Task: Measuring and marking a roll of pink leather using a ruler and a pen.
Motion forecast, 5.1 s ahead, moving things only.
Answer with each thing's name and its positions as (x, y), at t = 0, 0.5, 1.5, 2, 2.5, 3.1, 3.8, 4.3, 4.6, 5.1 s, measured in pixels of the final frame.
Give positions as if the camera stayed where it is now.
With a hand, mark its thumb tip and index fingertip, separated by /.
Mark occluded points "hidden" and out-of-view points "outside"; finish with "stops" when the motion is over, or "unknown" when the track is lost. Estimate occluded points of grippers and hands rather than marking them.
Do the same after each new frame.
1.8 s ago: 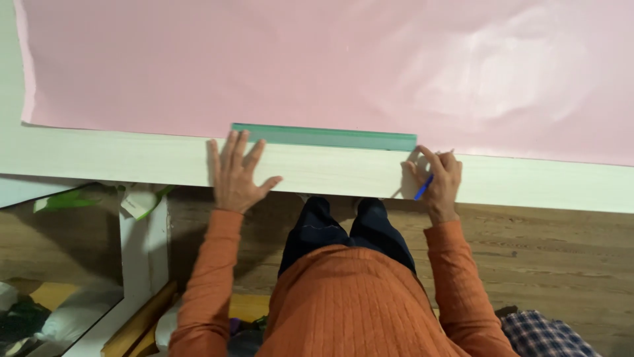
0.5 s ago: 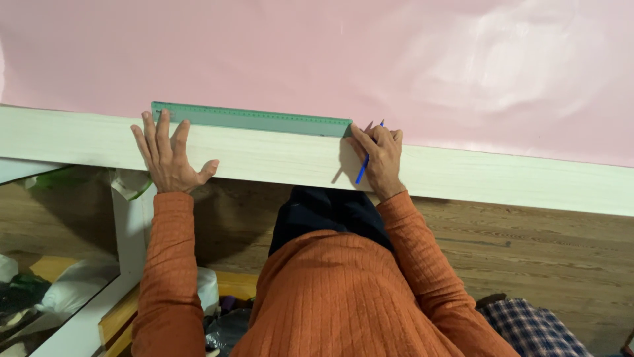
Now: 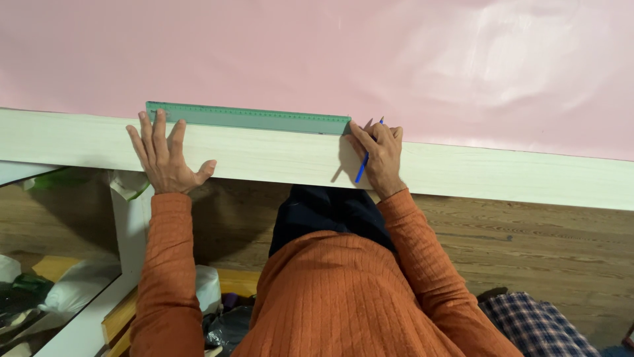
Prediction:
green transparent ruler: (249, 118) (248, 118) (277, 127) (261, 124) (267, 125) (263, 123) (263, 124) (263, 125) (266, 123) (268, 125)
blue pen: (369, 153) (369, 153) (231, 112) (215, 109) (227, 106) (225, 105) (224, 106) (225, 106) (226, 113) (222, 104)
left hand: (219, 162)/(184, 120) (217, 162)/(184, 120) (231, 174)/(220, 135) (221, 170)/(210, 132) (223, 166)/(210, 133) (223, 165)/(205, 130) (222, 166)/(204, 130) (222, 165)/(205, 130) (223, 167)/(208, 130) (228, 170)/(212, 131)
right hand: (345, 135)/(348, 124) (349, 136)/(349, 126) (199, 111)/(213, 108) (183, 109)/(196, 107) (196, 107)/(207, 104) (193, 105)/(205, 103) (192, 106)/(204, 104) (192, 106)/(205, 105) (195, 110)/(209, 106) (189, 102)/(203, 100)

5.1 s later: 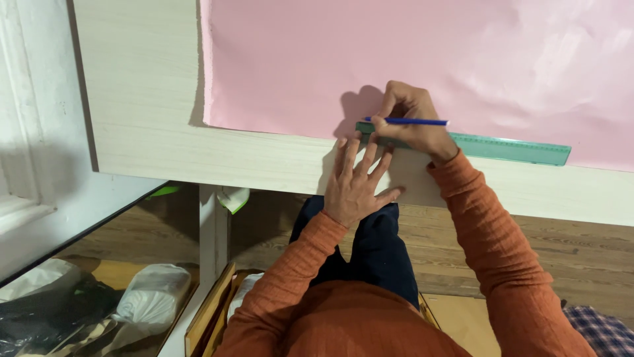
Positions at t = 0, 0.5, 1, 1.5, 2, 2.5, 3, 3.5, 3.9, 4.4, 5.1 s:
green transparent ruler: (464, 144) (462, 143) (460, 142) (464, 145) (459, 174) (456, 213) (529, 201) (569, 207) (585, 137) outside outside
blue pen: (407, 121) (403, 125) (402, 124) (415, 117) (564, 198) (540, 232) (597, 269) outside outside outside outside
left hand: (401, 187)/(390, 147) (401, 186)/(390, 147) (398, 185)/(388, 147) (401, 185)/(392, 147) (401, 205)/(396, 176) (394, 204)/(401, 203) (477, 180)/(481, 182) (488, 170)/(491, 173) (490, 110)/(499, 108) (545, 104)/(547, 57) (545, 125)/(543, 74)
right hand: (369, 117)/(383, 116) (365, 121)/(379, 119) (364, 121)/(378, 119) (373, 113)/(387, 111) (554, 187)/(560, 166) (523, 216)/(553, 212) (602, 249)/(597, 237) outside outside outside outside

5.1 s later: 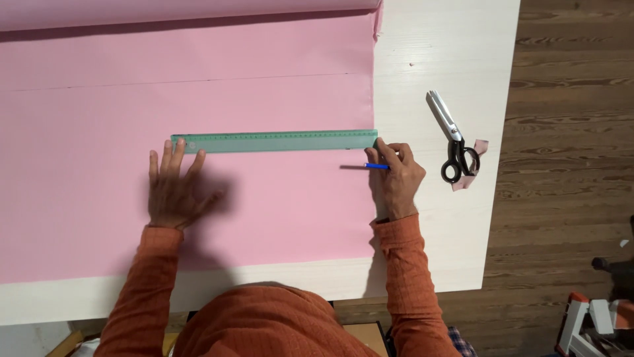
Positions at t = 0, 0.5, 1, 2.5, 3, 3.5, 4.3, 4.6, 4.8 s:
green transparent ruler: (274, 142) (274, 139) (275, 137) (292, 134) (264, 127) stops
blue pen: (379, 167) (375, 165) (375, 164) (220, 119) (208, 118) stops
left hand: (226, 191)/(205, 151) (222, 188)/(203, 148) (224, 186)/(205, 147) (247, 181)/(225, 141) (235, 177)/(211, 137) (232, 176)/(207, 137) stops
right hand: (369, 145)/(375, 139) (370, 144)/(374, 138) (371, 142)/(375, 136) (200, 129)/(211, 120) (189, 125)/(199, 120) stops

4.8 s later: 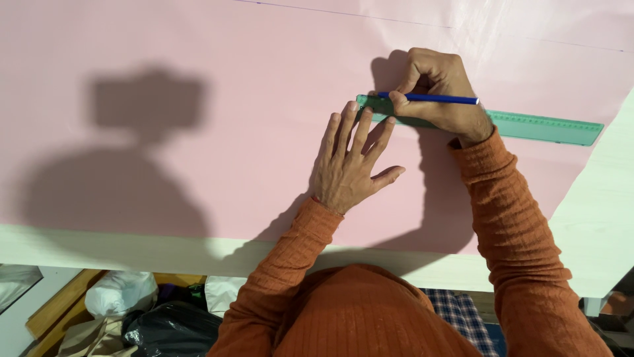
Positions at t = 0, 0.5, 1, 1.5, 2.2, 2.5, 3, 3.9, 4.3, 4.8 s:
green transparent ruler: (481, 121) (482, 122) (481, 122) (482, 121) (481, 124) (483, 120) (482, 116) (485, 122) (470, 135) (395, 132)
blue pen: (429, 97) (430, 98) (429, 98) (427, 104) (448, 81) (414, 100) (416, 96) (451, 79) (609, 157) (492, 190)
left hand: (407, 165)/(392, 118) (407, 166)/(391, 118) (408, 166)/(391, 118) (407, 166)/(392, 117) (409, 168)/(394, 118) (409, 166)/(393, 117) (409, 161)/(392, 114) (411, 166)/(395, 117) (398, 183)/(383, 130) (335, 175)/(316, 137)
right hand: (387, 102)/(414, 98) (387, 103)/(413, 97) (388, 103)/(414, 98) (386, 108)/(413, 101) (406, 76)/(431, 74) (375, 105)/(401, 97) (374, 100)/(399, 93) (407, 72)/(429, 70) (593, 124)/(610, 119) (503, 171)/(502, 154)

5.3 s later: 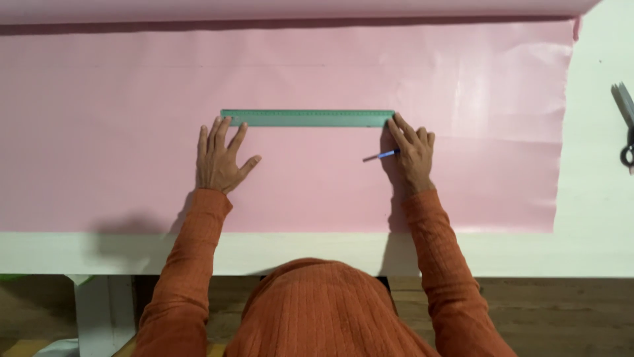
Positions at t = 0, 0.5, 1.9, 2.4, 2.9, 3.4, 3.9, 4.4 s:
green transparent ruler: (308, 118) (301, 114) (306, 106) (347, 110) (350, 107) stops
blue pen: (392, 154) (388, 150) (394, 144) (343, 92) (303, 98) (293, 91) (291, 88) (297, 88)
left hand: (262, 157)/(246, 125) (256, 153)/(238, 123) (261, 148)/(241, 115) (297, 155)/(280, 115) (306, 155)/(290, 118) (307, 156)/(293, 119) (306, 156)/(293, 119) (307, 153)/(288, 113)
right hand: (395, 133)/(383, 116) (394, 129)/(383, 112) (396, 122)/(386, 103) (354, 66)/(322, 93) (278, 105)/(286, 101) (270, 98)/(282, 90) (267, 96)/(281, 87) (272, 97)/(285, 88)

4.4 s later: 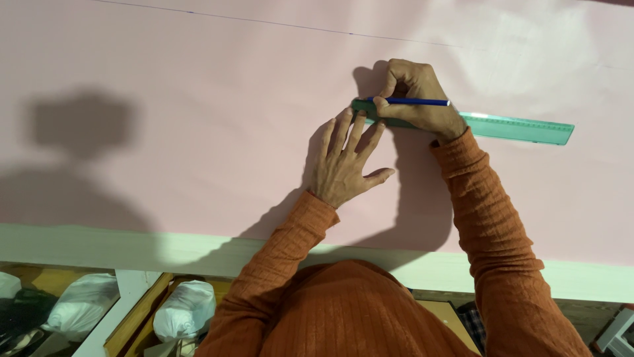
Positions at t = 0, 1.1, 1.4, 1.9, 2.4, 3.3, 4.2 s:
green transparent ruler: (465, 123) (462, 123) (462, 123) (457, 121) (456, 119) (454, 118) (426, 131)
blue pen: (410, 101) (413, 103) (412, 103) (397, 100) (393, 101) (392, 98) (504, 174)
left hand: (394, 169)/(381, 121) (394, 167)/(380, 121) (394, 167)/(380, 121) (390, 166)/(375, 125) (390, 165)/(373, 123) (390, 164)/(373, 122) (376, 170)/(363, 129)
right hand: (372, 106)/(395, 100) (374, 106)/(398, 100) (374, 107)/(398, 101) (361, 104)/(381, 96) (356, 104)/(378, 98) (356, 100)/(376, 94) (509, 145)/(501, 132)

